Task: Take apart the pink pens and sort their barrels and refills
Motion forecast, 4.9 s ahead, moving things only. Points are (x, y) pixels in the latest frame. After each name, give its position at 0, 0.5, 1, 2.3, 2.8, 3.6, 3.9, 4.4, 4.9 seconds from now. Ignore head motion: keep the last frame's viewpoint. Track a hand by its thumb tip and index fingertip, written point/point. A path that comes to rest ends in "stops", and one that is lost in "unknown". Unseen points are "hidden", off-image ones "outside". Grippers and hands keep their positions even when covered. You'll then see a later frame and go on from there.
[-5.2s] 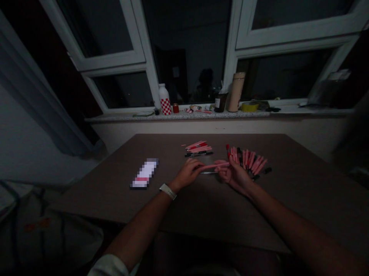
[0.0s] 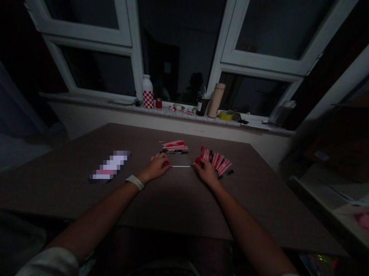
pink pen: hidden hidden hidden hidden hidden (223, 141) (196, 157) (190, 158) (173, 143)
left hand: (171, 165)/(170, 166) (169, 164)/(168, 164) (169, 164)/(168, 164) (171, 162)/(168, 164) (171, 162)/(168, 163) (172, 162)/(170, 161) (178, 169)/(178, 166) (182, 173)/(183, 172) (172, 158)/(172, 160)
right hand: (194, 163)/(196, 166) (194, 167)/(194, 165) (193, 166)/(195, 161) (218, 158)/(219, 159) (214, 158)/(218, 162) (220, 149)/(217, 154) (193, 166)/(193, 166) (187, 167)/(188, 165) (194, 164)/(199, 162)

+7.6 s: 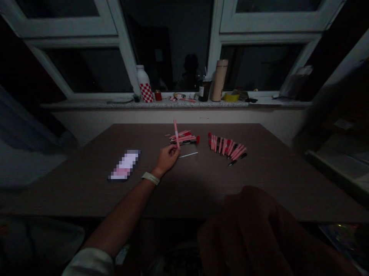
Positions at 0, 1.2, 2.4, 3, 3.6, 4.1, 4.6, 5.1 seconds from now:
pink pen: (176, 135) (201, 153) (200, 153) (198, 153) (199, 153) (199, 153) (206, 151) (210, 149)
left hand: (180, 149)/(180, 151) (189, 156)/(187, 159) (189, 156)/(187, 157) (191, 158)/(188, 157) (190, 157)/(189, 158) (189, 157)/(189, 159) (188, 155)/(190, 155) (186, 155)/(188, 155)

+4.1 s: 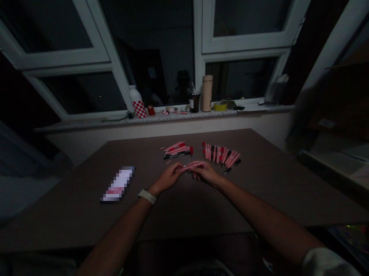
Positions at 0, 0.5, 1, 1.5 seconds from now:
pink pen: (193, 165) (201, 161) (204, 159) (210, 156)
right hand: (189, 167)/(187, 167) (191, 163)/(194, 166) (197, 163)/(200, 163) (203, 161)/(203, 161)

